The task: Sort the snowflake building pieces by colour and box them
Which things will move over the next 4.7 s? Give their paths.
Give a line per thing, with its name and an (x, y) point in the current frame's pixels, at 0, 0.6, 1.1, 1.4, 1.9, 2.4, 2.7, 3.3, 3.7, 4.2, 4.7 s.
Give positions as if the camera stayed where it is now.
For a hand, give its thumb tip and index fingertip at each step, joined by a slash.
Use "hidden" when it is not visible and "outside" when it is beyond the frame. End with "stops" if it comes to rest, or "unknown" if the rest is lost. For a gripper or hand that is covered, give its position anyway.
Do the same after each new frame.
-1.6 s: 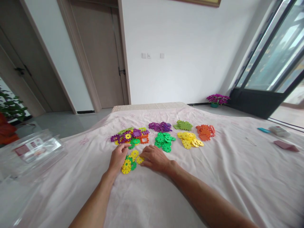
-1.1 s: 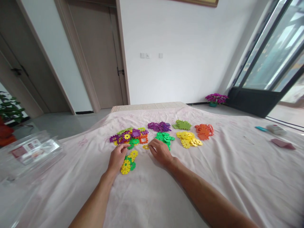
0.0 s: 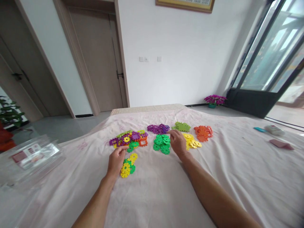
heap of mixed-colour snowflake pieces: (128, 139) (126, 139) (123, 143) (124, 152) (127, 154) (127, 154) (127, 154) (127, 149) stops
left hand: (125, 150)/(128, 148) (147, 136)/(146, 131) (142, 148)/(143, 143) (125, 137)/(125, 134) (121, 140)/(122, 138) (132, 170)/(124, 147) (133, 169)/(125, 149) (129, 153)/(125, 144) (126, 151)/(122, 141) (121, 148)/(116, 140) (113, 143)/(110, 138)
right hand: (171, 136)/(166, 134) (146, 159)/(143, 159) (147, 158)/(144, 158) (149, 157)/(144, 154) (147, 157)/(143, 154) (143, 155)/(143, 153) (144, 155)/(143, 154) (142, 162)/(143, 151) (142, 163)/(141, 151) (142, 162)/(141, 152) (144, 161)/(142, 155)

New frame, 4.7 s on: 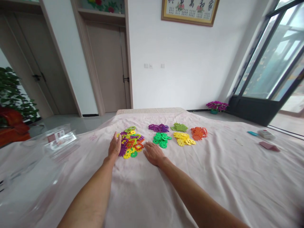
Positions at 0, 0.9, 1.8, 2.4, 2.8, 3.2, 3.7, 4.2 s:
orange square frame piece: (139, 147) (139, 144) (187, 125) (197, 134) (198, 133) (198, 131) (204, 133) (206, 135)
left hand: (120, 135)/(117, 132) (121, 138)/(120, 134) (121, 138)/(121, 138) stops
right hand: (144, 151)/(143, 147) (141, 148)/(142, 147) (190, 129)/(188, 130) (199, 135)/(204, 135) unknown

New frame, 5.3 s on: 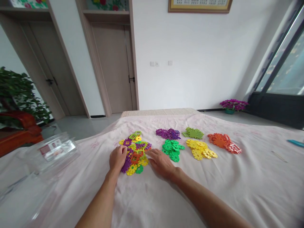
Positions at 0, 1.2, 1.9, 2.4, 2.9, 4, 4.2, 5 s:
orange lattice snowflake piece: (136, 157) (152, 151) (200, 148) (230, 147) hidden hidden hidden hidden
purple lattice snowflake piece: hidden (143, 154) (143, 154) (143, 154) (143, 154) (146, 155) (150, 153) (171, 133)
right hand: (150, 160)/(144, 154) (157, 149)/(154, 149) unknown

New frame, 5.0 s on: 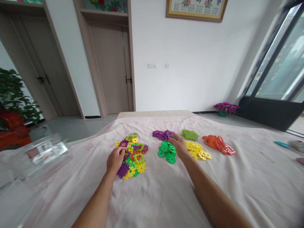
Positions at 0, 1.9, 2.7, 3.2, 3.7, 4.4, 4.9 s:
purple snowflake piece: (143, 148) hidden (163, 133) hidden hidden hidden hidden
orange toothed snowflake piece: hidden hidden (146, 150) (146, 150) (145, 151) (162, 136) hidden

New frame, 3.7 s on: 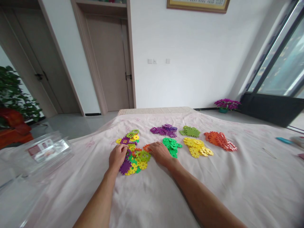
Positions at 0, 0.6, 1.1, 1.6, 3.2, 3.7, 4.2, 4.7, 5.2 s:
orange toothed snowflake piece: (147, 148) (164, 132) hidden hidden hidden hidden hidden hidden hidden
lime green snowflake piece: (144, 156) (144, 156) (144, 156) (144, 156) (190, 131) (189, 131) (190, 131) (190, 131) hidden
right hand: (150, 152)/(149, 151) (168, 135)/(166, 133) unknown

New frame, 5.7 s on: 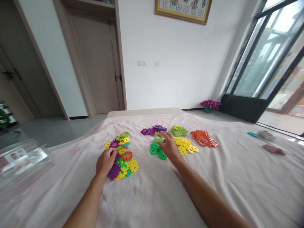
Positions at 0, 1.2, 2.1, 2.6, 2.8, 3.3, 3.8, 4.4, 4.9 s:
yellow round snowflake piece: (134, 167) (134, 167) (161, 141) (183, 140) hidden hidden hidden hidden hidden
yellow round snowflake piece: hidden hidden (133, 164) (133, 164) (133, 164) (133, 164) (133, 164) (134, 165) (150, 147)
right hand: (159, 142)/(159, 132) (143, 160)/(141, 156) (163, 140)/(160, 138) (184, 134)/(183, 136) (180, 133)/(181, 137) (180, 130)/(178, 132) (139, 158)/(137, 156) (133, 168)/(133, 163) (151, 146)/(149, 143)

